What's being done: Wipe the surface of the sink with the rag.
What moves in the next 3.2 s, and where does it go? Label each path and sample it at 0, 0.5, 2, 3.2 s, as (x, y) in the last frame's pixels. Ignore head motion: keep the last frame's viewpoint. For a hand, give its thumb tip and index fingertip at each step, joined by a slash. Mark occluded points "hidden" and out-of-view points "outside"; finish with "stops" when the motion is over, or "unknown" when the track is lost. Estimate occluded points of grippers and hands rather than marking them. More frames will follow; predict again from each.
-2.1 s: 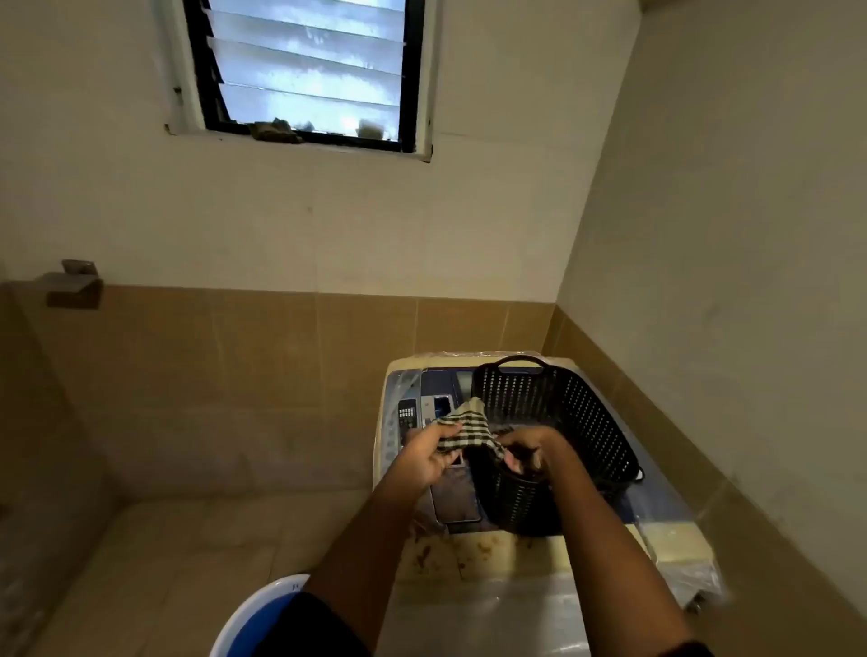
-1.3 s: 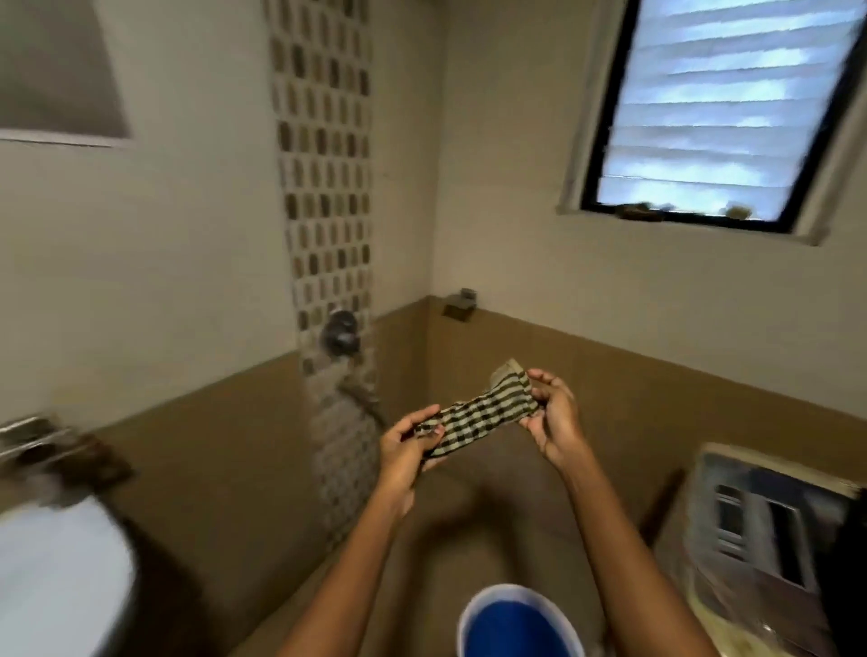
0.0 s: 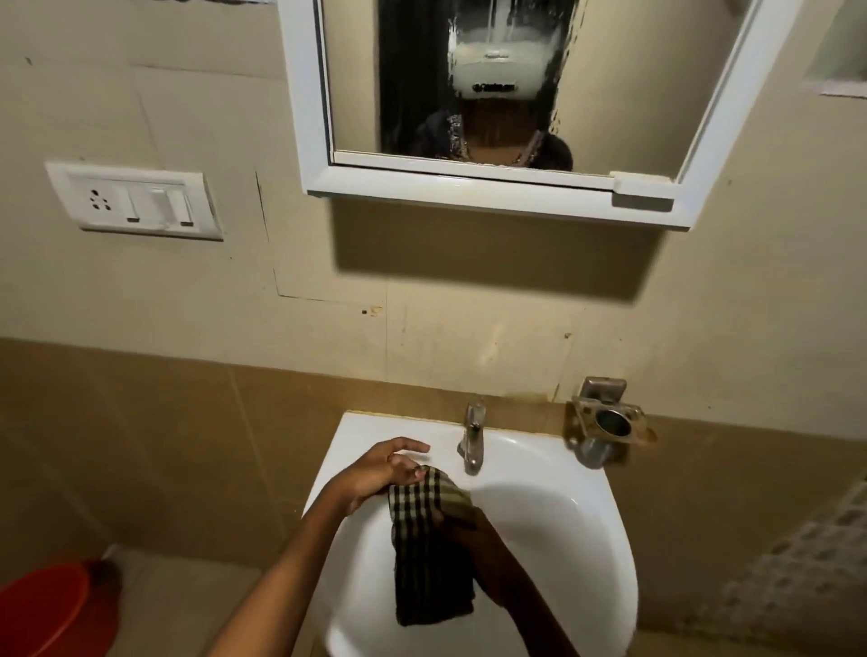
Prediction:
checkered rag: (429, 542) (436, 452) (366, 442) outside
left hand: (417, 475)/(430, 453) (347, 452)/(354, 446) (317, 437)/(325, 438) (312, 525)/(309, 508)
right hand: (425, 521)/(420, 503) (403, 442)/(419, 441) (341, 451)/(354, 429) outside

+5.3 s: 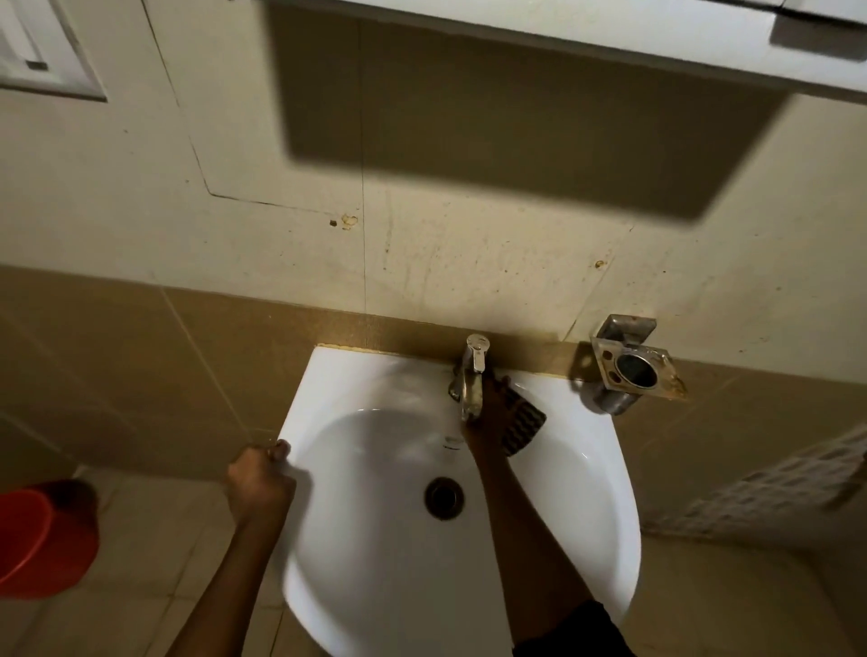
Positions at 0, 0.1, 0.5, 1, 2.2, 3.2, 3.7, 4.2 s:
checkered rag: hidden (518, 415) (453, 441) (430, 411) (361, 464) (386, 569) (359, 561) (509, 580)
left hand: (273, 486)/(288, 454) (273, 489)/(289, 455) (272, 478)/(281, 454) (274, 473)/(277, 455) (282, 484)/(276, 455) (284, 475)/(278, 447) stops

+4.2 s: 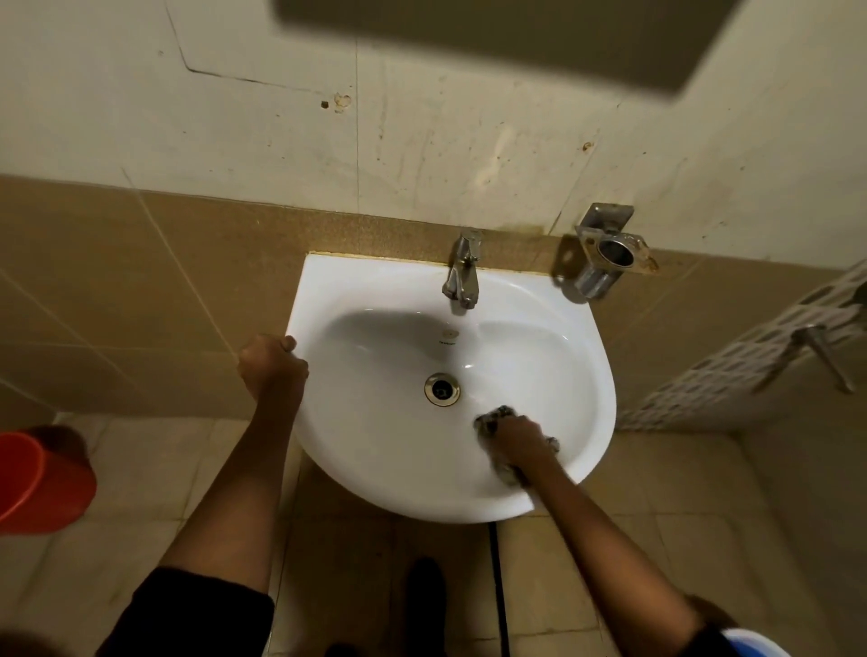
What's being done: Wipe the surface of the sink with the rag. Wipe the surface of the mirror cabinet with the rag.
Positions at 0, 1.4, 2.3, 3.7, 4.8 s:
checkered rag: (507, 442) (443, 347) (503, 422) (460, 345) (496, 338)
left hand: (297, 366)/(290, 346) (290, 366)/(297, 362) (291, 360)/(290, 347) (467, 274)/(488, 304) (493, 275)/(478, 255)
right hand: (488, 426)/(496, 432) (463, 378)/(443, 368) (519, 413)/(511, 394) (458, 313)/(459, 262) (479, 322)/(510, 320)

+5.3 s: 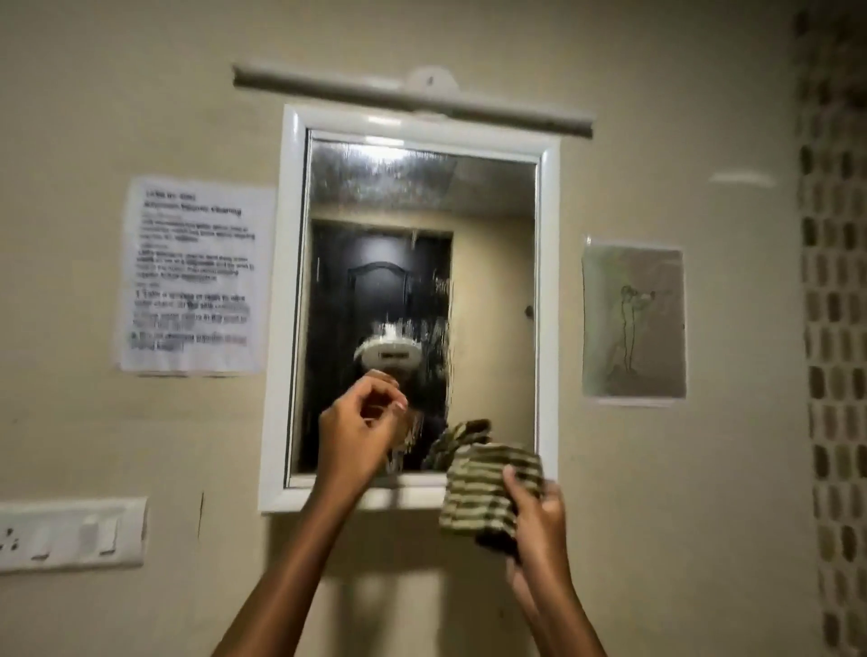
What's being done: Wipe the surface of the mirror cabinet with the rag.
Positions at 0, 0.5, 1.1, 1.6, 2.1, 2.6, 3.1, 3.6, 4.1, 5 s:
checkered rag: (488, 493) (543, 200) (394, 139) (381, 169) (507, 218) (280, 227) (542, 267) (473, 276) (329, 295) (365, 315)
left hand: (403, 406)/(404, 406) (312, 204)/(288, 190) (237, 183)/(275, 215) (247, 210)/(280, 225) (241, 210)/(284, 229) (215, 249)/(267, 271) (271, 261)/(278, 264) (241, 243)/(286, 266) (209, 269)/(269, 294) (220, 281)/(280, 300)
right hand: (499, 472)/(507, 469) (511, 210)/(535, 171) (351, 128)/(358, 97) (359, 185)/(351, 146) (468, 215)/(498, 183) (248, 265)/(237, 228) (514, 279)/(533, 242) (433, 285)/(463, 247) (326, 340)/(297, 298) (327, 352)/(327, 299)

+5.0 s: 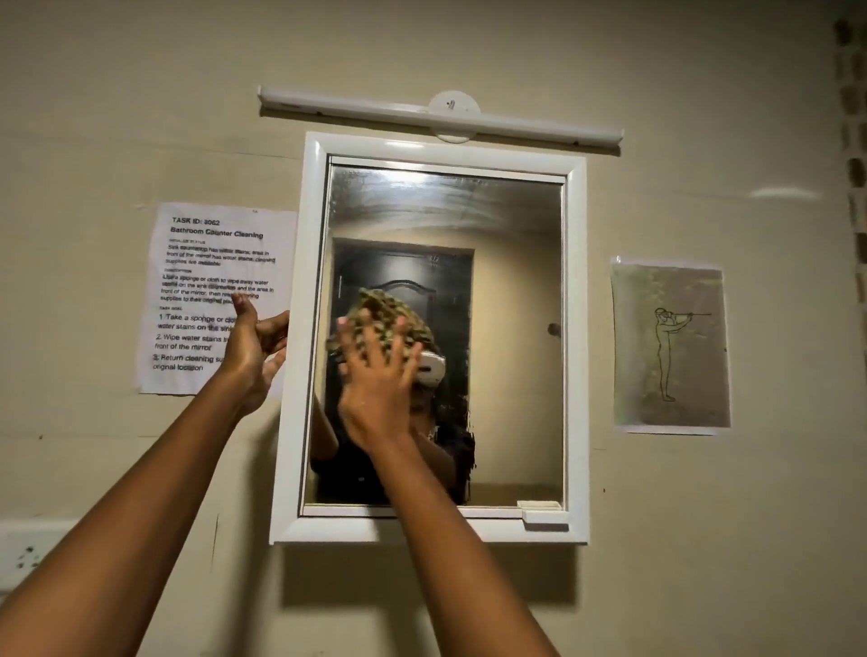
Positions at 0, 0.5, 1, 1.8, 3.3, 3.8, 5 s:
checkered rag: (383, 332) (425, 372) (537, 442) (396, 487) (460, 562) (483, 492) outside
left hand: (238, 297)/(298, 316) (303, 354)/(288, 346) (304, 353)/(289, 350) (298, 363)/(287, 366) (292, 406)/(282, 404) (289, 408)/(286, 418) outside
right hand: (344, 370)/(344, 315) (413, 424)/(394, 376) (492, 448)/(518, 410) (404, 549)/(373, 523) (445, 543)/(470, 530) (466, 500)/(482, 466) outside

